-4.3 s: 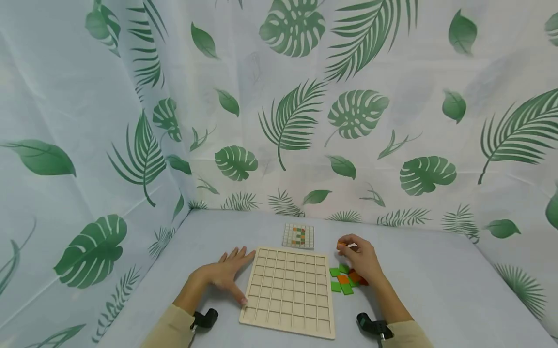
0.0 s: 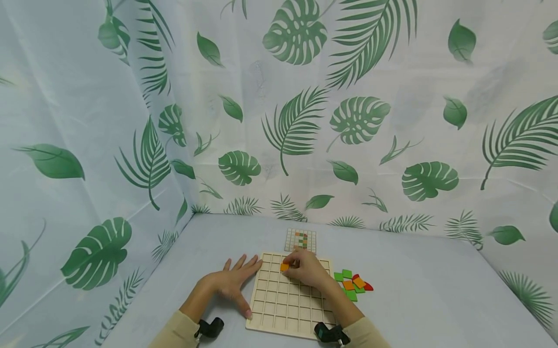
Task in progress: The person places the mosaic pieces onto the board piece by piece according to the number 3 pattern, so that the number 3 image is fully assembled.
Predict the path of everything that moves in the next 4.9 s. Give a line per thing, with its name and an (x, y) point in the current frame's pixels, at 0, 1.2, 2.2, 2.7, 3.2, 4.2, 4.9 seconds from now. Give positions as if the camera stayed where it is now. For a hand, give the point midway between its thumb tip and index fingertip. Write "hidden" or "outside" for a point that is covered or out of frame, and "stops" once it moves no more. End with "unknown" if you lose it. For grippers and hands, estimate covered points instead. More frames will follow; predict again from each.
green square tile: (347, 274) (347, 274) (347, 274) (347, 274) (347, 274) (346, 272) (347, 260)
right hand: (292, 267) (311, 247) (344, 246) (349, 252) (350, 260) (352, 273) (353, 262)

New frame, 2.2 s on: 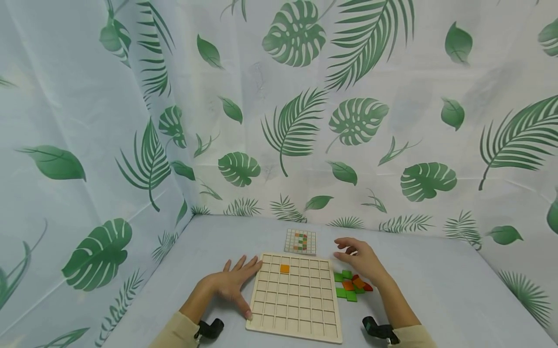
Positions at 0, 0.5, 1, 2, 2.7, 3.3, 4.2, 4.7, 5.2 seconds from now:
green square tile: (347, 275) (347, 275) (347, 275) (346, 273) (346, 261) (345, 251) (337, 248) (318, 247) (302, 244)
right hand: (343, 247) (348, 252) (350, 260) (352, 273) (352, 262) (352, 249) (344, 250) (326, 248) (310, 245)

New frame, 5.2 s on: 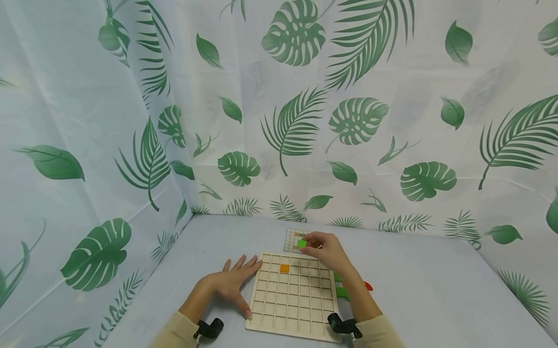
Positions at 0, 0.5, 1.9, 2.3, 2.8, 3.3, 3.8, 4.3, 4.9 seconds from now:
green square tile: (302, 244) (290, 249) (295, 263) (295, 266) stops
right hand: (310, 245) (299, 251) (303, 264) stops

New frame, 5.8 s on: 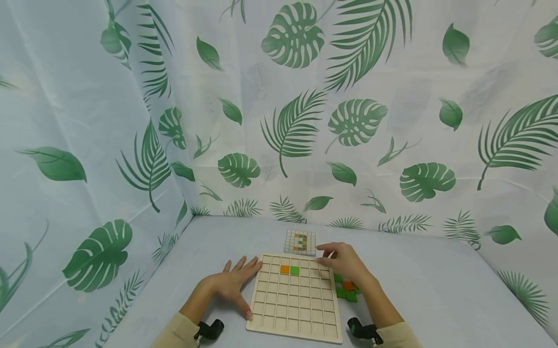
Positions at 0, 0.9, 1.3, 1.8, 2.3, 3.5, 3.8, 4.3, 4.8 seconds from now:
red quarter-circle tile: (355, 278) (355, 278) (355, 278) (355, 278) (356, 278) (354, 274) (354, 272) (358, 258) (356, 254)
right hand: (326, 253) (346, 257) (353, 261) (358, 268) (364, 273) (362, 274) (363, 273) (360, 259) (359, 256)

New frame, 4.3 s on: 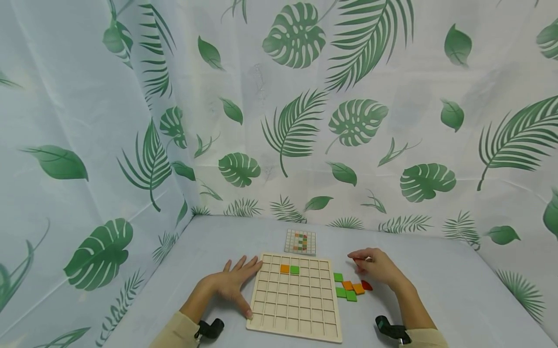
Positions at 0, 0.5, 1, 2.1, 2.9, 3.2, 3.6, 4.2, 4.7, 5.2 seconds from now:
red quarter-circle tile: (358, 258) (356, 254) (351, 250) (323, 254) (305, 256) (305, 258) (304, 261) (304, 268) stops
right hand: (360, 259) (359, 256) (354, 252) (327, 253) (311, 253) (311, 256) (311, 260) (311, 264) stops

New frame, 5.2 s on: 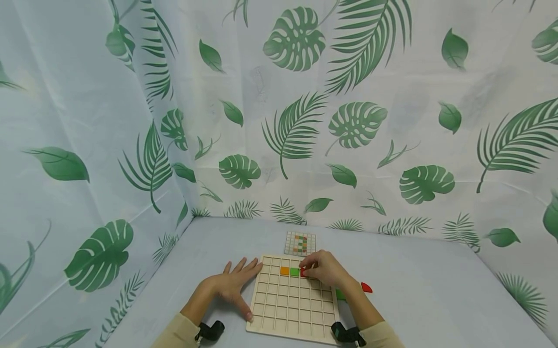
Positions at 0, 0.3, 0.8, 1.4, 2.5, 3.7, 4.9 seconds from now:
right hand: (310, 269) (312, 270) (310, 271) (310, 273) (323, 258) (340, 263) (345, 277)

